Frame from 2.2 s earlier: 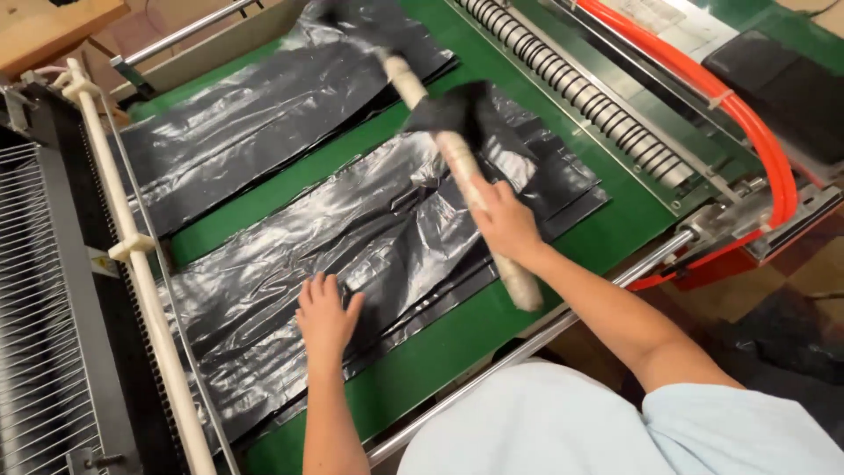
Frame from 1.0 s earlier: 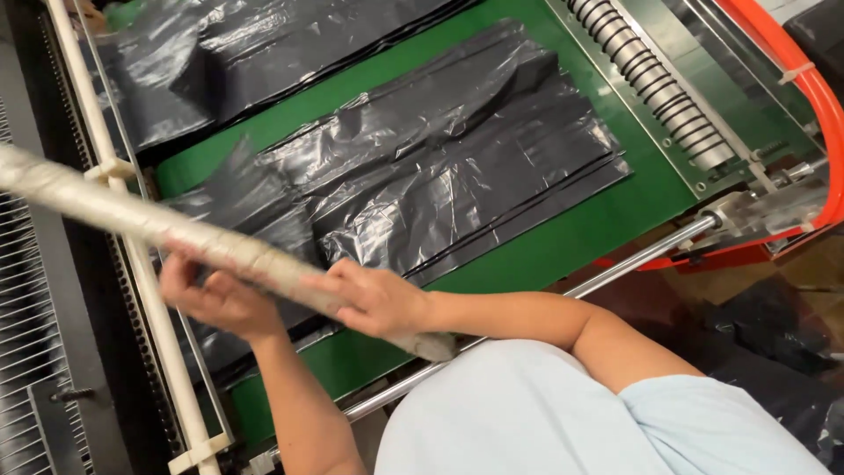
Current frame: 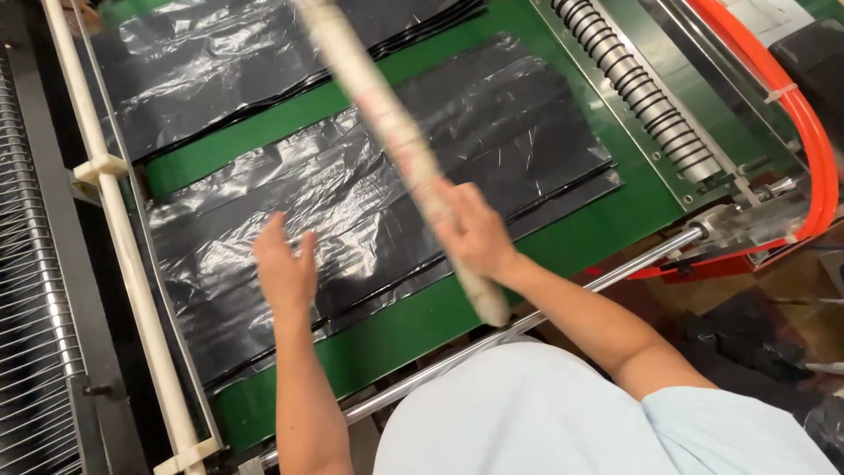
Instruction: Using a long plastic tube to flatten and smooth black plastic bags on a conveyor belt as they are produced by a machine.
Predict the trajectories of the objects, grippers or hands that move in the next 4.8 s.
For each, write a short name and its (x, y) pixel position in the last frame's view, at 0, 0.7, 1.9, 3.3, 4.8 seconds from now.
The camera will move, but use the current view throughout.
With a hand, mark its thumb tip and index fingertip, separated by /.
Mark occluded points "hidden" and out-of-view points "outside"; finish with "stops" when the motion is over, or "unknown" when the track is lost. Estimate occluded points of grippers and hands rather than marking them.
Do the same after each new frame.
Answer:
long whitish plastic-wrapped tube with red markings: (382, 112) (197, 213) (442, 103) (465, 92) (508, 80)
left hand: (309, 232)/(280, 216) (217, 258)/(193, 239) (345, 249)/(329, 234) (343, 275)/(328, 271) (407, 288)/(398, 251)
right hand: (439, 220)/(433, 184) (341, 299)/(316, 267) (472, 191)/(478, 151) (479, 169)/(482, 138) (520, 166)/(525, 130)

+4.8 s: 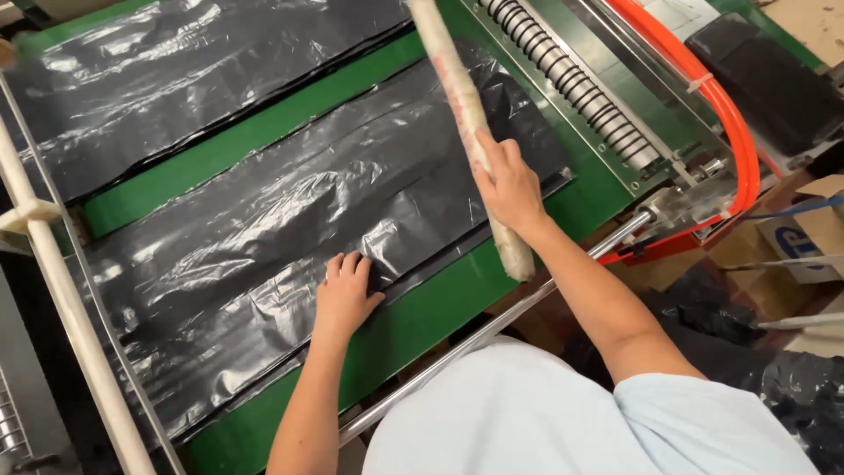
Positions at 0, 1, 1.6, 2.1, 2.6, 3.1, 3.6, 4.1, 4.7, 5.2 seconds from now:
long whitish plastic-wrapped tube with red markings: (455, 86) (123, 274) (319, 108) (293, 119) (199, 196) (114, 268) (392, 89) (397, 70) (381, 87) (111, 275)
left hand: (380, 301)/(366, 265) (173, 314)/(123, 292) (258, 269)/(237, 257) (270, 268)/(259, 260) (235, 272)/(207, 256) (167, 300)/(141, 289) (339, 281)/(316, 255) (377, 281)/(380, 277) (373, 284)/(362, 273) (159, 307)/(118, 290)
right hand: (476, 168)/(477, 133) (313, 333)/(276, 306) (390, 211)/(383, 170) (385, 218)/(374, 179) (355, 282)/(330, 246) (299, 330)/(265, 302) (434, 172)/(430, 140) (445, 165)/(444, 134) (430, 180)/(425, 143) (301, 333)/(267, 301)

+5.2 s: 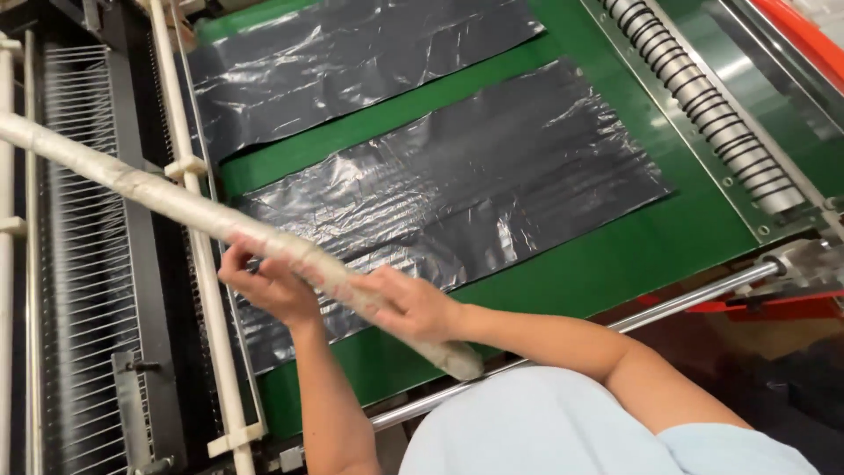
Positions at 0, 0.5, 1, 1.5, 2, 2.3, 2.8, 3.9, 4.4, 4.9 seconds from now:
long whitish plastic-wrapped tube with red markings: (237, 230) (367, 153) (518, 98) (382, 133) (332, 160) (517, 112) (514, 98) (473, 113) (521, 99) (506, 204)
left hand: (267, 264)/(239, 243) (363, 240)/(337, 227) (418, 279)/(401, 251) (367, 238)/(338, 217) (333, 245)/(301, 226) (386, 254)/(360, 236) (398, 263)/(374, 234) (369, 261)/(349, 236) (397, 280)/(382, 253) (347, 246)/(337, 241)
right hand: (374, 313)/(352, 278) (430, 244)/(426, 222) (532, 177)/(536, 149) (438, 234)/(435, 203) (421, 259)/(415, 230) (532, 186)/(536, 158) (523, 193)/(529, 158) (495, 197)/(496, 160) (540, 186)/(547, 157) (510, 210)/(519, 179)

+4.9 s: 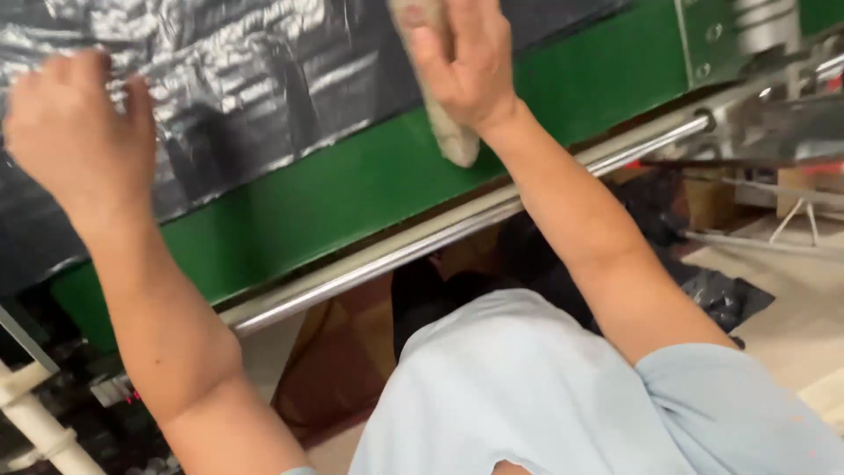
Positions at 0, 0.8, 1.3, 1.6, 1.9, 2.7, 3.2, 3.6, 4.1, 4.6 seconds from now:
long whitish plastic-wrapped tube with red markings: (417, 13) outside outside outside outside outside outside outside outside outside
left hand: (133, 80)/(101, 70) (228, 138)/(190, 109) (300, 149)/(296, 134) (281, 122)/(255, 108) outside (314, 142)/(298, 102) (317, 146)/(316, 131) (74, 81)/(41, 72) (272, 143)/(249, 107) (303, 127)/(305, 126)
right hand: (422, 25)/outside (458, 5)/outside outside (367, 47)/outside (182, 217)/(115, 159) outside outside (291, 92)/(288, 24) outside outside

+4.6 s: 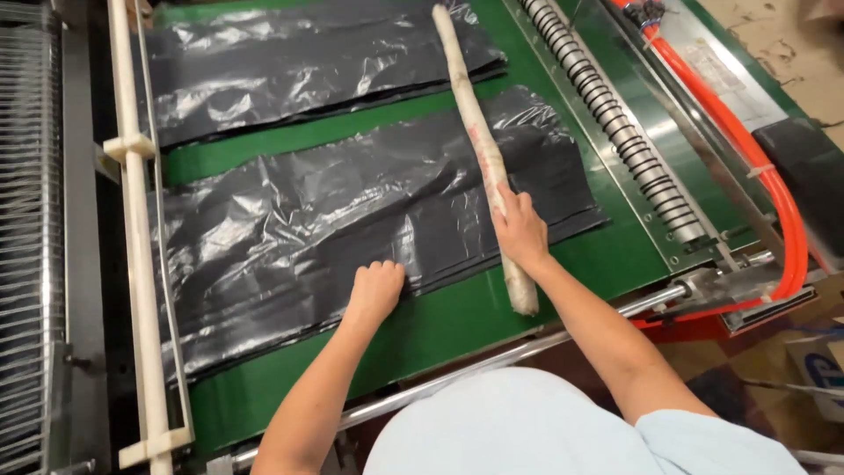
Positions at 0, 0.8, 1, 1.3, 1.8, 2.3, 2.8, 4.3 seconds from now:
long whitish plastic-wrapped tube with red markings: (479, 136) (196, 191) (296, 151) (470, 121) (471, 126) (204, 262) (453, 129) (277, 180)
left hand: (390, 284)/(392, 283) (426, 314)/(422, 304) (425, 322)/(412, 319) (401, 297)/(385, 256) (366, 255)/(337, 230) (218, 247)/(209, 233) (351, 263)/(326, 240) (286, 252)/(242, 226)
right hand: (494, 211)/(499, 186) (333, 285)/(308, 251) (385, 235)/(379, 207) (497, 195)/(496, 172) (486, 185)/(490, 158) (358, 331)/(331, 300) (469, 199)/(472, 170) (385, 272)/(373, 240)

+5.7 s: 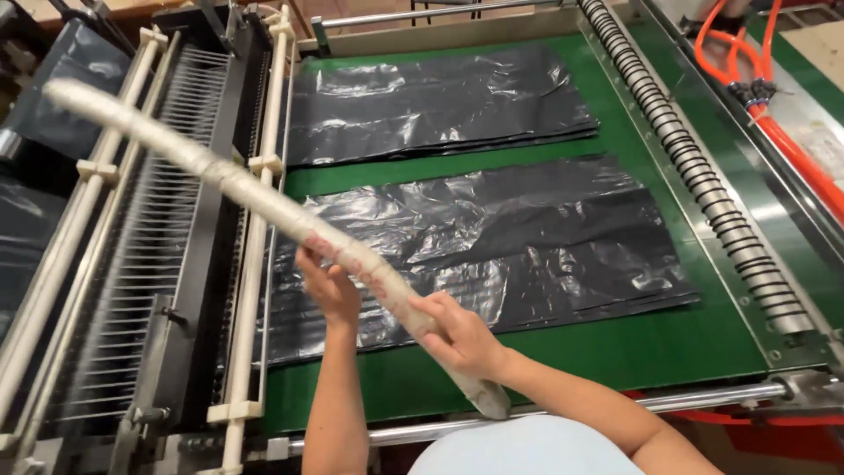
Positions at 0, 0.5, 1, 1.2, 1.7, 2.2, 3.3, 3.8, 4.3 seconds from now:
long whitish plastic-wrapped tube with red markings: (303, 228) (387, 202) (373, 210) (372, 209) (369, 214) (337, 207) (566, 181) (550, 176) (316, 223)
left hand: (336, 276)/(306, 241) (403, 263)/(390, 244) (419, 265)/(413, 266) (419, 267)/(414, 267) (413, 268)/(400, 276) (368, 252)/(371, 272) (467, 321)/(470, 323) (459, 332)/(467, 326) (336, 248)/(330, 244)
right hand: (427, 337)/(411, 302) (461, 305)/(453, 272) (454, 316)/(449, 278) (452, 315)/(445, 279) (447, 318)/(437, 283) (411, 315)/(397, 282) (572, 260)/(574, 233) (559, 257)/(562, 231) (411, 331)/(397, 286)

